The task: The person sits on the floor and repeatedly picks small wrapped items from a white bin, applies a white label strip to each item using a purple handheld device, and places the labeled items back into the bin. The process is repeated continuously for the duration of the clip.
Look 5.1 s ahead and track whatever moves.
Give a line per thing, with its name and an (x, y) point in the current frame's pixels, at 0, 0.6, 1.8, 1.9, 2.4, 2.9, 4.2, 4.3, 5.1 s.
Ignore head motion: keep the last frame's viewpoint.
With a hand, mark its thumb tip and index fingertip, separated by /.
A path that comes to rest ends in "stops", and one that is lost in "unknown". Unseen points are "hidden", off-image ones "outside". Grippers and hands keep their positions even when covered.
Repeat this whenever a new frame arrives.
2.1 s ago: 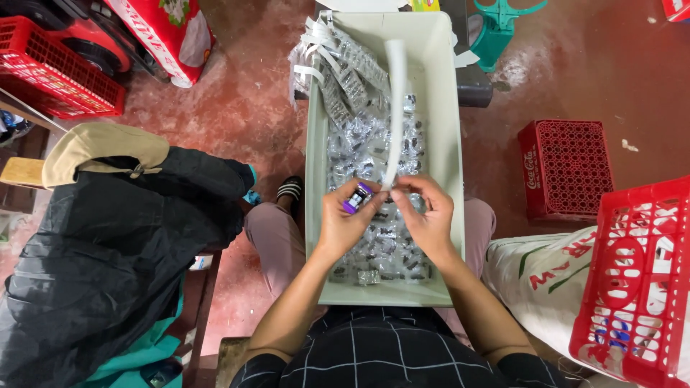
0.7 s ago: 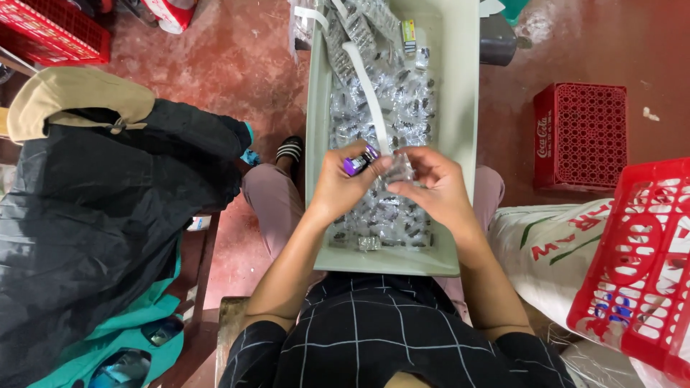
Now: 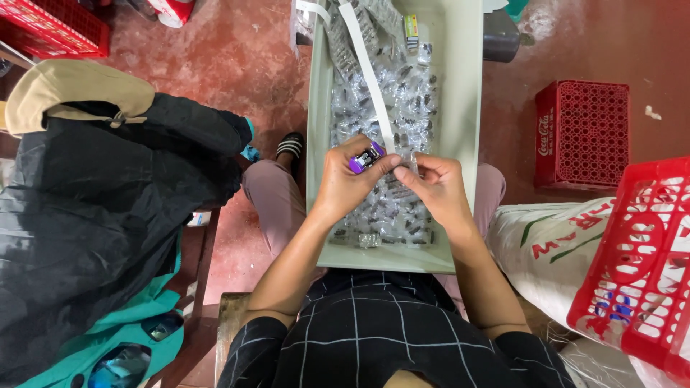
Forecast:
purple mini stapler: (365, 158) (353, 157) (390, 169) (392, 168) (396, 167) (335, 163) (329, 173) (332, 170) (367, 165)
long white paper strip: (371, 78) (397, 84) (393, 73) (391, 72) (381, 81) (334, 114) (370, 86) (372, 77) (441, 84)
small clear plastic packet: (406, 165) (411, 164) (417, 164) (418, 164) (418, 166) (365, 177) hidden hidden hidden
small clear plastic packet: hidden hidden hidden hidden hidden hidden (385, 147) (388, 152) (411, 165)
left hand: (402, 159)/(385, 163) (390, 155)/(386, 157) (406, 187)/(402, 150) (409, 186)/(405, 153) (408, 180)/(403, 159) (367, 172)/(352, 169) (363, 175)/(348, 180) (370, 169)/(355, 177) (403, 167)/(392, 162)
right hand: (399, 175)/(402, 170) (405, 166)/(407, 161) (409, 167)/(410, 163) (410, 168)/(411, 164) (408, 171)/(413, 156) (373, 185)/(374, 164) (381, 137)/(375, 128) (386, 140)/(380, 136) (408, 157)/(408, 154)

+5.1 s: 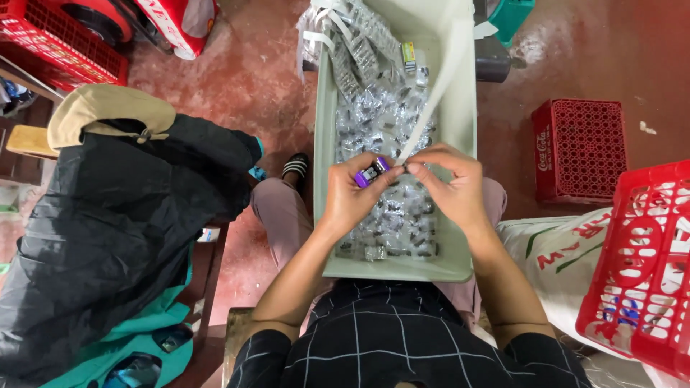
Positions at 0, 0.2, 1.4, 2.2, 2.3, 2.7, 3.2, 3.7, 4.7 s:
purple mini stapler: (371, 171) (351, 161) (367, 162) (370, 162) (374, 162) (380, 164) (381, 164) (370, 162) (393, 183)
long white paper strip: (436, 97) (353, 78) (372, 102) (397, 95) (395, 92) (389, 92) (391, 94) (411, 109) (377, 100)
small clear plastic packet: (412, 170) (432, 171) (408, 175) (420, 168) (421, 166) (420, 165) (422, 167) (428, 168) (424, 183)
left hand: (404, 172)/(394, 168) (383, 159)/(374, 164) (403, 164)/(390, 170) (405, 161)/(399, 163) (412, 164)/(403, 164) (418, 163)/(407, 169) (417, 163)/(407, 170) (407, 161)/(401, 163) (404, 200)/(402, 168)
right hand: (408, 164)/(409, 161) (432, 165)/(433, 158) (396, 195)/(404, 178) (407, 170)/(408, 166) (406, 170)/(406, 167) (411, 176)/(410, 174) (412, 177)/(412, 175) (415, 173)/(416, 173) (409, 182)/(410, 177)

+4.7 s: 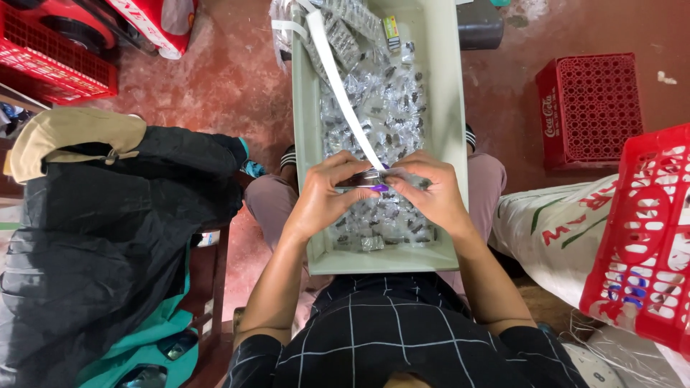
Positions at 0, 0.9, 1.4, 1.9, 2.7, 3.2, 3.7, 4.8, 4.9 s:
purple mini stapler: (367, 181) (359, 182) (293, 186) (245, 205) (266, 194) (315, 185) (311, 173) (320, 164) (324, 164)
long white paper strip: (341, 94) (338, 122) (282, 137) (231, 138) (260, 123) (375, 110) (333, 90) (327, 100) (332, 101)
small clear plastic packet: hidden hidden (333, 198) (282, 208) hidden hidden hidden hidden hidden
small clear plastic packet: (401, 178) (385, 177) (335, 200) (284, 208) hidden hidden hidden hidden hidden
small clear plastic packet: hidden hidden hidden hidden (342, 136) (365, 185) (372, 165) (361, 167) (359, 169)
left hand: (380, 198)/(375, 165) (368, 189)/(363, 171) (327, 187)/(314, 187) (273, 191)/(270, 194) (292, 188)/(287, 190) (345, 185)/(337, 185) (340, 172)/(334, 176) (348, 163)/(341, 172) (351, 162)/(344, 173)
right hand: (385, 178)/(385, 173) (366, 188)/(370, 161) (354, 167)/(356, 140) (350, 144)/(349, 136) (339, 128)/(335, 128) (354, 175)/(352, 180) (354, 168)/(353, 156) (364, 184)/(362, 182) (359, 179)/(357, 176)

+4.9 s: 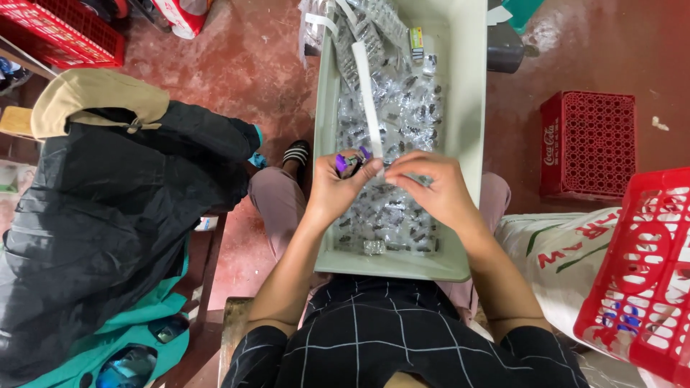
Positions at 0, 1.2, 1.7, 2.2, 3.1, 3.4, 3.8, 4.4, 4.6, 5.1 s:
purple mini stapler: (351, 162) (355, 165) (344, 167) (345, 167) (351, 168) (366, 158) (381, 175) (382, 175) (373, 162) (275, 155)
long white paper strip: (369, 100) (356, 89) (373, 103) (372, 101) (378, 100) (387, 91) (367, 90) (368, 102) (344, 104) (272, 96)
small clear plastic packet: (389, 170) (396, 169) (399, 171) (401, 173) (409, 173) (413, 168) (412, 171) (416, 173) (404, 160) (326, 162)
left hand: (378, 162)/(370, 173) (384, 168)/(374, 175) (373, 167)/(369, 176) (373, 165)/(371, 176) (380, 166)/(378, 173) (382, 172)/(371, 140) (391, 189)/(388, 158) (394, 183)/(392, 164) (383, 172)/(374, 150) (310, 142)/(304, 146)
right hand: (387, 180)/(387, 176) (384, 182)/(389, 176) (389, 178)/(390, 172) (390, 179)/(390, 174) (396, 179)/(400, 186) (399, 173)/(401, 172) (403, 175)/(404, 169) (392, 179)/(399, 161) (392, 170)/(400, 148) (376, 148)/(379, 143)

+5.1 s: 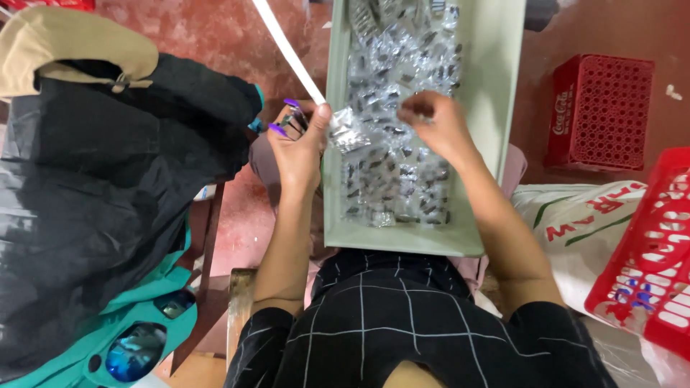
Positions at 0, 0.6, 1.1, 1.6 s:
purple mini stapler: (289, 121) (307, 152) (351, 142) (379, 143)
long white paper strip: (287, 48) (350, 69) (388, 45) (435, 50)
small clear plastic packet: hidden (394, 140) (414, 124) (430, 135)
left hand: (330, 107)/(322, 111) (348, 152)/(339, 148) (396, 138)/(387, 139) (419, 140)/(410, 139)
right hand: (399, 114)/(402, 108) (394, 137)/(401, 129) (412, 126)/(405, 120) (417, 130)/(419, 124)

